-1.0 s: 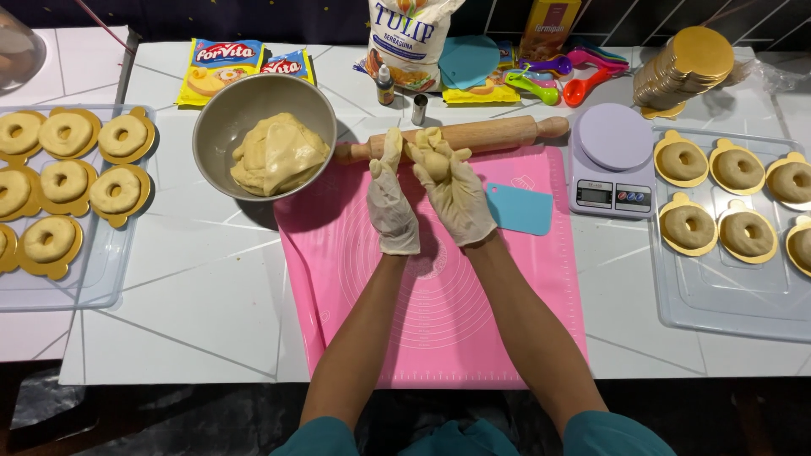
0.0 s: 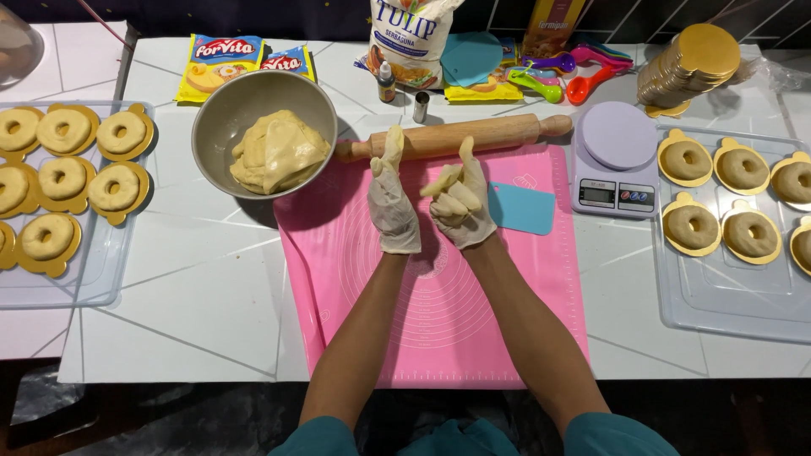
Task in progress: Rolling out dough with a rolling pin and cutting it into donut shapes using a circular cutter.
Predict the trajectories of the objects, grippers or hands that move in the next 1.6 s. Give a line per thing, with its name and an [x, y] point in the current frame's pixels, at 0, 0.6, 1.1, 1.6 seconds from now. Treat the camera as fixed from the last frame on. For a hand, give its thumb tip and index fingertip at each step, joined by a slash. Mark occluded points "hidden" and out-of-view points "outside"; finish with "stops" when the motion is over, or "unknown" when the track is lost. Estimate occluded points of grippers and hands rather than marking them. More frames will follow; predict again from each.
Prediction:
right hand: [470, 148]/[415, 186] [462, 153]/[442, 160] [458, 147]/[430, 161] [461, 146]/[433, 154]

